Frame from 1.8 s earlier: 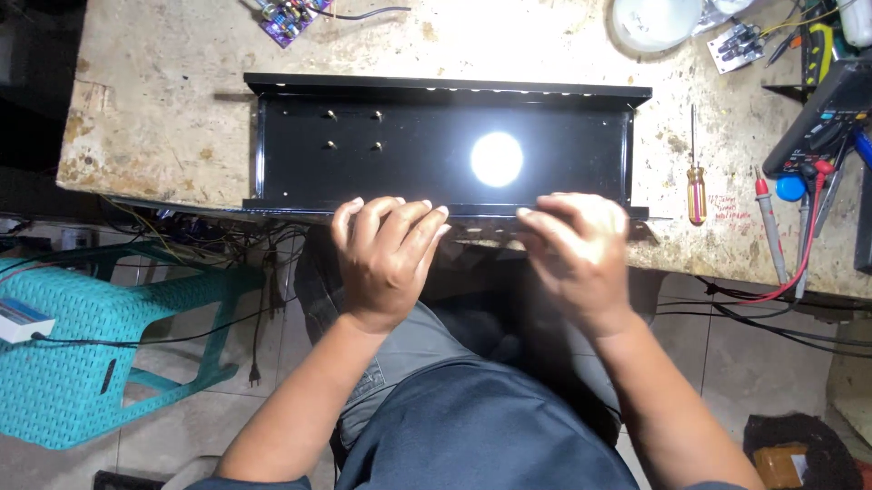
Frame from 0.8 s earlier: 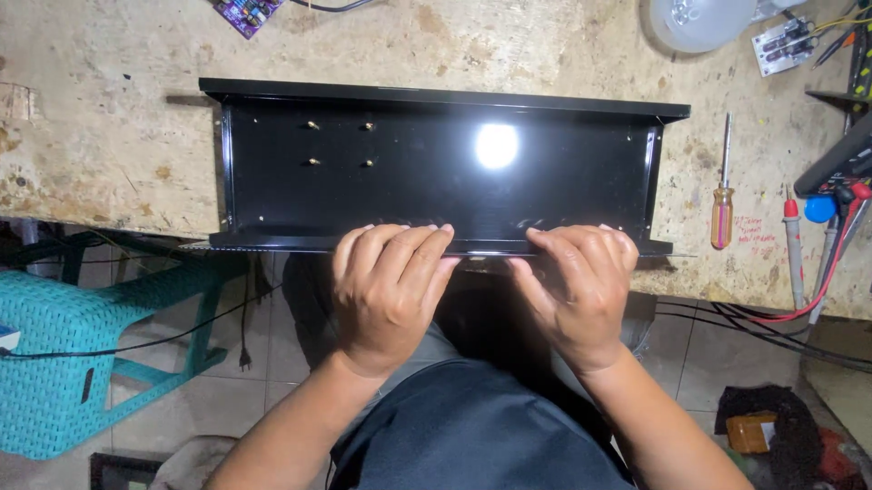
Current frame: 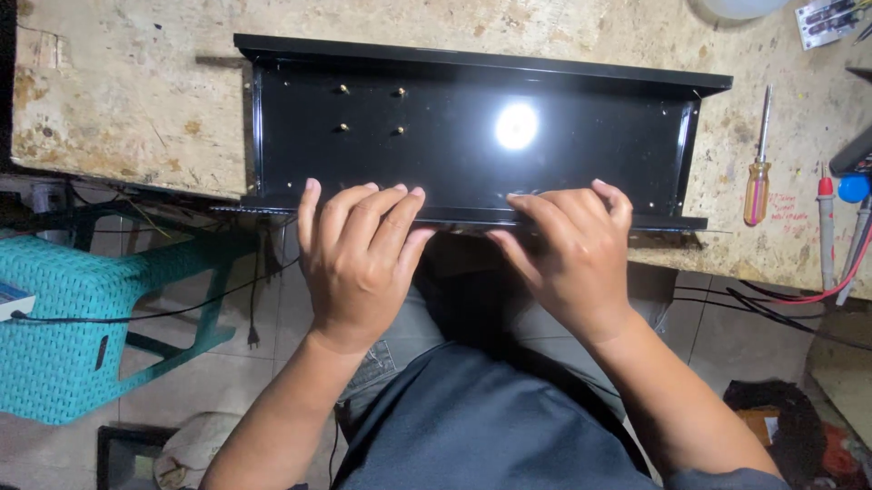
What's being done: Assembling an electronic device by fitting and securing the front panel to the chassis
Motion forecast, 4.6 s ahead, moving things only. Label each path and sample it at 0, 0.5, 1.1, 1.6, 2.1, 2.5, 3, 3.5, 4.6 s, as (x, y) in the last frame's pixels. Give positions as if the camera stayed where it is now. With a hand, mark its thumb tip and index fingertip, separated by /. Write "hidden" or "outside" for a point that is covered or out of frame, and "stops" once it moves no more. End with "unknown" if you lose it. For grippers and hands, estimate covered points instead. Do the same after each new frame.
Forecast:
black metal chassis with blue front panel: (473, 139) (474, 139) (481, 147) (487, 150) (503, 151) (506, 130) (457, 120) outside outside
left hand: (431, 225)/(418, 193) (394, 258)/(370, 239) (396, 283)/(381, 275) (367, 248)/(332, 229) (457, 239)/(491, 190) (477, 209)/(421, 178) (424, 169)/(427, 165) (331, 70)/(301, 41) (332, 96)/(298, 28)
right hand: (499, 231)/(512, 200) (494, 230)/(485, 209) (490, 229)/(498, 209) (504, 236)/(491, 198) (514, 220)/(504, 181) (514, 173)/(499, 130) (474, 220)/(448, 190) (461, 73)/(464, 33) (483, 39)/(446, 15)

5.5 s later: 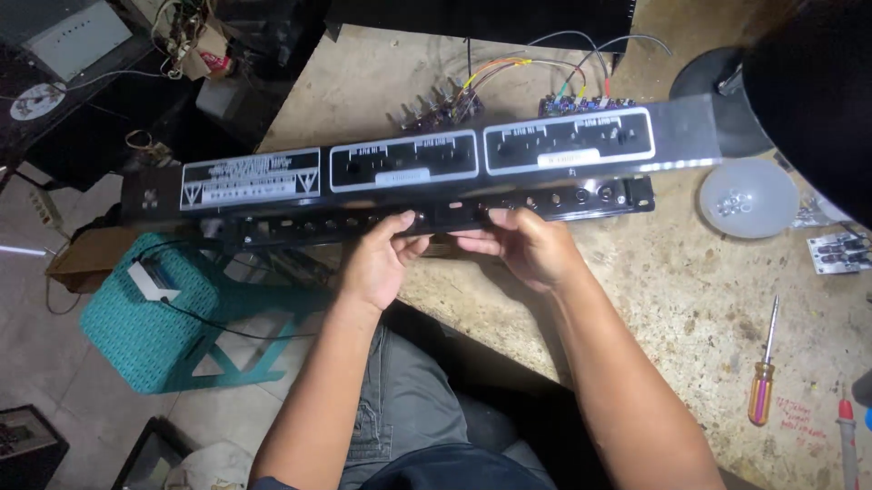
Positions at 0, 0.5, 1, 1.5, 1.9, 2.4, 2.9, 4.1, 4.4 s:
black metal chassis with blue front panel: (429, 180) (434, 162) (415, 179) (429, 191) (428, 183) (449, 177) (451, 181) (424, 192) (414, 192)
left hand: (411, 215)/(413, 216) (422, 211)/(417, 214) (420, 212)/(404, 210) (379, 217)/(390, 217) (318, 233)/(339, 226) (250, 260)/(269, 244) (233, 267)/(258, 250) (392, 250)/(400, 242) (408, 241)/(399, 226)
right hand: (490, 216)/(469, 200) (475, 212)/(460, 211) (480, 205)/(462, 206) (510, 198)/(498, 199) (513, 195)/(503, 201) (513, 189)/(502, 196) (526, 190)/(512, 195) (502, 209)/(486, 211) (500, 211)/(482, 211)

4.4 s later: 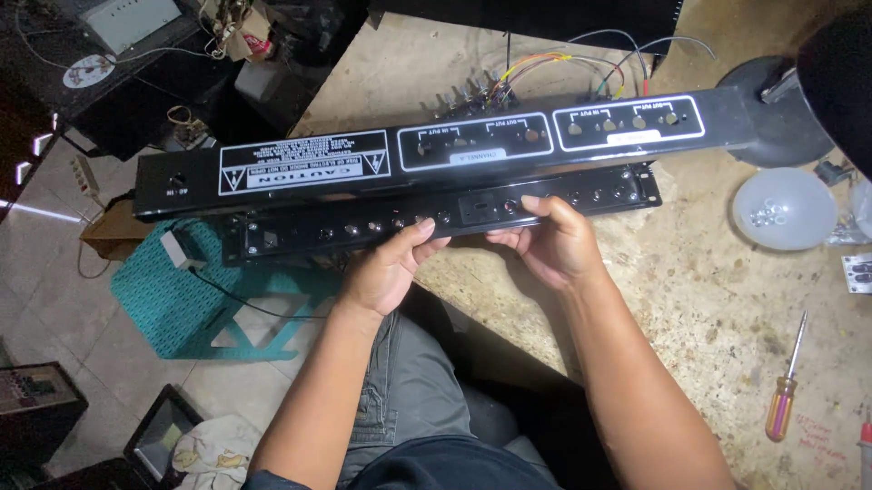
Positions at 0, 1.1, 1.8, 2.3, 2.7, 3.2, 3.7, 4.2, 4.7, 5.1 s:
black metal chassis with blue front panel: (443, 177) (427, 127) (442, 146) (458, 146) (465, 145) (457, 157) (429, 182) (445, 194) (444, 188) (446, 179)
left hand: (432, 224)/(425, 209) (410, 186)/(410, 182) (412, 175)/(406, 188) (450, 195)/(433, 197) (476, 203)/(447, 190) (472, 218)/(442, 196) (450, 235)/(421, 199) (428, 225)/(419, 199) (429, 221)/(421, 208) (424, 221)/(417, 216)
right hand: (526, 202)/(509, 201) (504, 221)/(500, 210) (500, 201)/(501, 203) (488, 219)/(503, 193) (490, 217)/(510, 185) (464, 239)/(476, 204) (504, 230)/(479, 205) (496, 227)/(477, 201) (495, 226)/(475, 215) (514, 215)/(473, 213)

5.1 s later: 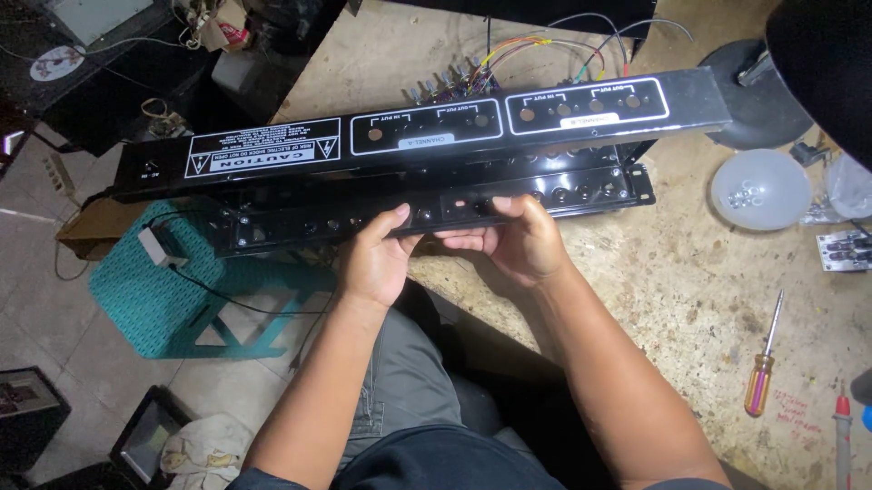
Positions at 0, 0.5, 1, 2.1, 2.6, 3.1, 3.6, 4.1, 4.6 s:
black metal chassis with blue front panel: (429, 166) (428, 170) (424, 167) (422, 161) (414, 179) (390, 160) (406, 180) (421, 179) (404, 190)
yellow brush with red handle tip: hidden hidden hidden hidden hidden outside outside (871, 331) (465, 239)
left hand: (408, 210)/(401, 205) (403, 207)/(401, 206) (403, 200)/(405, 196) (426, 227)/(417, 191) (435, 233)/(423, 184) (405, 232)/(407, 198) (445, 237)/(439, 221) (447, 231)/(449, 213) (433, 234)/(437, 224)
right hand: (498, 200)/(457, 199) (496, 210)/(448, 203) (508, 207)/(461, 193) (510, 203)/(467, 187) (508, 205)/(470, 198) outside outside outside (515, 255)/(501, 248)

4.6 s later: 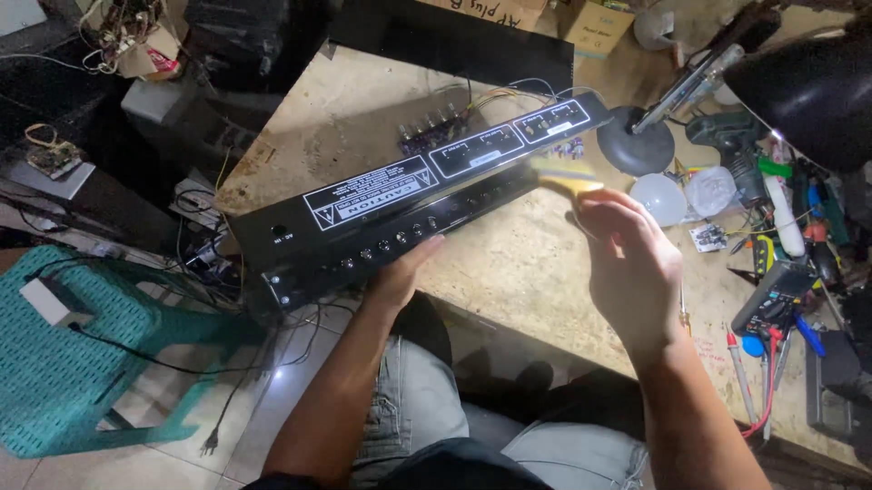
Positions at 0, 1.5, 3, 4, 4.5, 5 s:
black metal chassis with blue front panel: (409, 201) (354, 194) (513, 240) (507, 169) (504, 156) (501, 155)
yellow brush with red handle tip: (579, 191) (791, 235) (832, 237) stops
left hand: (441, 238)/(437, 232) (404, 259)/(409, 244) (512, 265)/(492, 279) (470, 166)/(483, 152) (476, 169)/(483, 108) (474, 169)/(488, 110)
right hand: (577, 217)/(580, 207) (805, 262)/(813, 252) (622, 257)/(618, 240) (569, 193)/(577, 159) (528, 164)/(560, 122) (515, 166)/(561, 118)

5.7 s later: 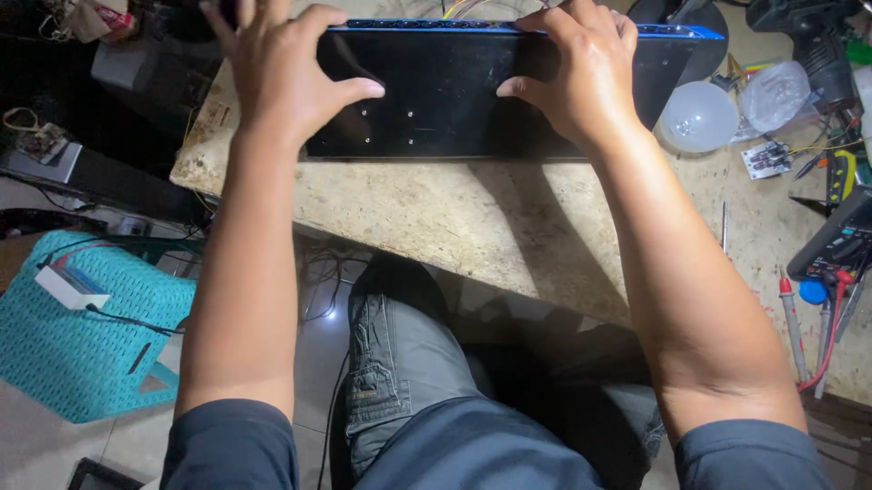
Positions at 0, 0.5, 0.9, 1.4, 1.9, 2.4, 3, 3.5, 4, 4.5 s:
black metal chassis with blue front panel: (477, 88) (475, 96) (479, 100) (473, 103) (476, 97) (475, 101) (481, 112) (484, 133) (485, 131) (485, 178)
left hand: (376, 88)/(340, 21) (345, 101)/(308, 32) (346, 105)/(308, 41) (344, 107)/(303, 46) (342, 98)/(305, 31) (344, 102)/(302, 37) (344, 120)/(295, 72) (474, 130)/(471, 68) (481, 123)/(476, 69) (473, 178)/(469, 153)
right hand: (500, 93)/(526, 26) (502, 97)/(511, 33) (488, 98)/(496, 40) (507, 92)/(520, 15) (502, 92)/(527, 28) (508, 99)/(498, 33) (512, 103)/(527, 34) (514, 144)/(522, 75) (519, 123)/(525, 77) (516, 183)/(522, 152)

